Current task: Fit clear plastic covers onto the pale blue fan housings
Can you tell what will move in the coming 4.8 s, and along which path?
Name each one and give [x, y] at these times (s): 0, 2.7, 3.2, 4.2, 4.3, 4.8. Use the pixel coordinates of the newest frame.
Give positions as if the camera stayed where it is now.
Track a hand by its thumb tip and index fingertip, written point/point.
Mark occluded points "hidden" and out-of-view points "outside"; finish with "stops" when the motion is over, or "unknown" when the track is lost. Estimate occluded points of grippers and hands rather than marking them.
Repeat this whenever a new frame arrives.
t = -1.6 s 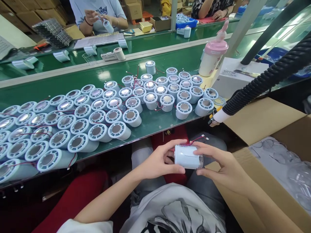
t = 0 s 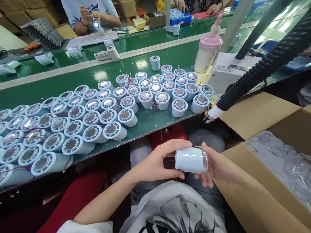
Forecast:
pale blue fan housing: [189, 161] [166, 54] stops
clear plastic cover: [198, 161] [166, 56] stops
pale blue fan housing: [179, 107] [176, 119] [175, 158] [185, 155] [186, 157] [187, 159]
clear plastic cover: hidden [238, 149] [192, 146] [194, 157] [195, 159] [195, 159]
left hand: [186, 182]/[194, 147] [179, 128]/[171, 108] [186, 154]/[186, 154] [186, 170]/[189, 141] [187, 176]/[191, 142] [186, 180]/[192, 143]
right hand: [198, 141]/[189, 163] [246, 146]/[229, 146] [193, 151]/[184, 146] [195, 168]/[192, 153] [196, 170]/[193, 152] [199, 167]/[194, 150]

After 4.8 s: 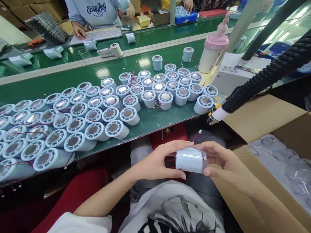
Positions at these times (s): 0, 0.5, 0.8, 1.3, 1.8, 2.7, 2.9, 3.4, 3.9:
pale blue fan housing: [189, 161] [196, 140] [203, 129] [197, 130] [194, 152] [190, 163] stops
clear plastic cover: [198, 161] [202, 144] [207, 133] [202, 134] [202, 154] [200, 165] stops
left hand: [188, 181]/[195, 144] [197, 147]/[195, 126] [208, 127]/[206, 118] [199, 128]/[198, 121] [192, 169]/[191, 139] [186, 186]/[197, 146] [186, 188]/[197, 147] [187, 186]/[198, 154] [190, 190]/[196, 147]
right hand: [201, 169]/[196, 151] [209, 146]/[205, 138] [213, 132]/[209, 130] [210, 131]/[203, 130] [208, 160]/[202, 145] [205, 153]/[197, 156] [204, 148]/[193, 159] [198, 146]/[198, 181] [200, 179]/[198, 155]

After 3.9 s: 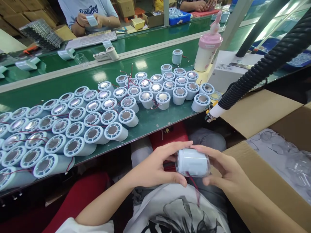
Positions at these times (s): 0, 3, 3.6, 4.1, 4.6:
pale blue fan housing: [192, 162] [151, 64] stops
clear plastic cover: [197, 163] [152, 66] stops
pale blue fan housing: [128, 118] [172, 184] [169, 185] [171, 174] [181, 161]
left hand: [191, 188]/[194, 145] [166, 144]/[168, 153] [183, 183]/[179, 183] [183, 175]/[183, 172] [185, 182]/[187, 152]
right hand: [200, 176]/[197, 153] [186, 168]/[178, 162] [188, 167]/[180, 171] [189, 167]/[185, 170] [191, 154]/[197, 164]

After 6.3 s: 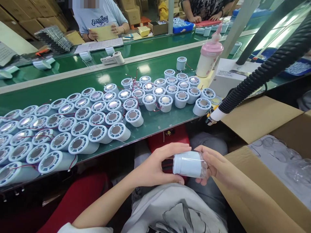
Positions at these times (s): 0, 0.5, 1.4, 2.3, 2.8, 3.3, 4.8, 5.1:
pale blue fan housing: [188, 164] [188, 163] [190, 163] [178, 95] [172, 61] stops
clear plastic cover: [198, 166] [197, 165] [195, 165] [179, 96] [172, 63] stops
pale blue fan housing: [119, 132] [119, 132] [119, 132] [119, 132] [115, 139] [140, 166] [176, 160] [177, 162]
left hand: [184, 187]/[193, 150] [186, 187]/[193, 150] [188, 179]/[191, 145] unknown
right hand: [199, 151]/[194, 159] [196, 145]/[189, 171] [197, 176]/[190, 152] unknown

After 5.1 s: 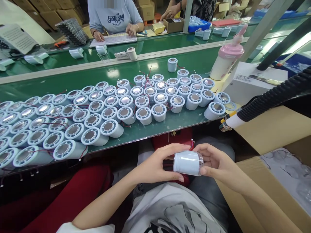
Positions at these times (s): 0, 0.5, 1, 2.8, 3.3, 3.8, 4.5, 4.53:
pale blue fan housing: [187, 163] [187, 164] [188, 165] hidden [144, 67] stops
clear plastic cover: [196, 164] [196, 165] [197, 166] hidden [144, 69] stops
pale blue fan housing: [112, 129] [112, 129] [112, 129] [112, 129] [110, 134] [149, 158] [180, 157] [181, 158]
clear plastic cover: hidden hidden hidden hidden hidden [192, 168] [190, 158] [190, 159]
left hand: [185, 185]/[190, 147] [184, 185]/[191, 150] [185, 185]/[194, 154] unknown
right hand: [196, 170]/[193, 155] [196, 151]/[192, 157] [194, 146]/[189, 174] unknown

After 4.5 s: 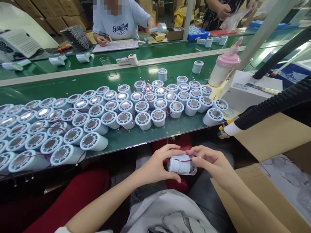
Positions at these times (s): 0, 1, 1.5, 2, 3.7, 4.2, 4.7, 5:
pale blue fan housing: [180, 164] [187, 168] [187, 170] [188, 171] hidden [143, 71] stops
clear plastic cover: [190, 166] [195, 169] [196, 172] [196, 172] hidden [143, 74] stops
pale blue fan housing: hidden hidden hidden hidden [146, 116] [117, 140] [148, 153] [171, 173]
clear plastic cover: hidden hidden hidden hidden hidden hidden [202, 170] [185, 159]
left hand: [183, 183]/[187, 154] [184, 188]/[189, 152] [182, 193]/[190, 155] [183, 193]/[193, 157] unknown
right hand: [192, 157]/[199, 167] [197, 173]/[193, 159] [197, 157]/[193, 164] [194, 153]/[185, 177] unknown

